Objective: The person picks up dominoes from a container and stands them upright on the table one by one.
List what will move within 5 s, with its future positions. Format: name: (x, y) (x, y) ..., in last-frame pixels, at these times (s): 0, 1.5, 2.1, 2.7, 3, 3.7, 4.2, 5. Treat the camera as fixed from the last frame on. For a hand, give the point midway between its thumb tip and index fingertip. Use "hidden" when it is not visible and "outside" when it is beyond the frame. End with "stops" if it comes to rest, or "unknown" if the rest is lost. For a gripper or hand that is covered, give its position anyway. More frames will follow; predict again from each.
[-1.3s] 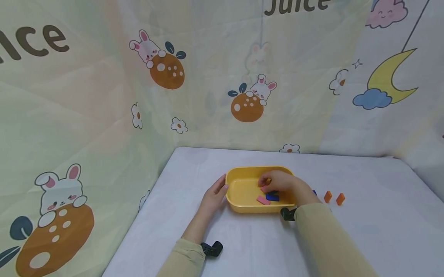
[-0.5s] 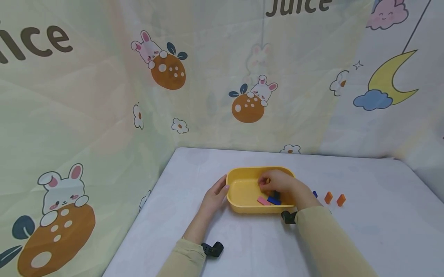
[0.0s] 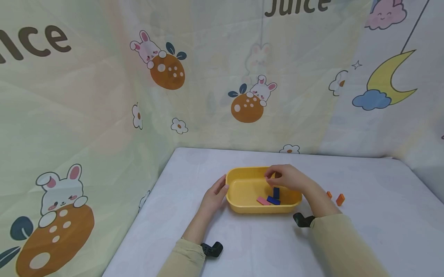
pink domino: (268, 178) (336, 214) (335, 218) (336, 218) (327, 219) stops
right hand: (268, 181) (340, 211) (339, 217) (339, 217) (340, 216) (329, 221) (313, 201) (277, 191)

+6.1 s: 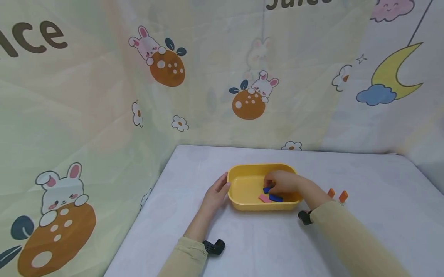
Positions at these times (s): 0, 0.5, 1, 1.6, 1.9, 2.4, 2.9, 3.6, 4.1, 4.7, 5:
blue domino: (267, 189) (272, 172) (320, 187) (348, 211) (348, 215) stops
blue domino: (276, 199) (276, 199) (276, 199) (276, 199) (276, 199) (276, 199) (276, 199) (276, 199) (271, 195) (264, 190) (265, 190)
right hand: (269, 192) (274, 177) (323, 188) (350, 212) (351, 216) (352, 216) (340, 193) (272, 184) (262, 193) (260, 182) (265, 186)

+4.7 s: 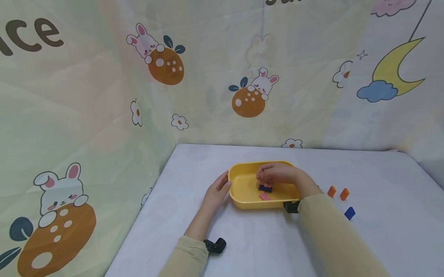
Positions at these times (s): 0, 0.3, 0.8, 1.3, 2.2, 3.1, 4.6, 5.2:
blue domino: (265, 189) (265, 188) (263, 188) (263, 187) (314, 172) (360, 202) (364, 212) (365, 212)
right hand: (261, 181) (265, 184) (265, 189) (265, 189) (315, 173) (363, 202) (365, 214) (369, 205)

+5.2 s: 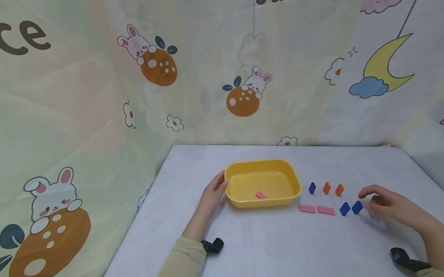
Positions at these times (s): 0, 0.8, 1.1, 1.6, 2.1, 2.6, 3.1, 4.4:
pink domino: (261, 195) (261, 195) (261, 195) (259, 195) (260, 193) (263, 178) (314, 168) (353, 189)
right hand: (363, 200) (280, 180) (265, 190) (261, 196) (260, 194) (263, 182) (317, 170) (356, 192)

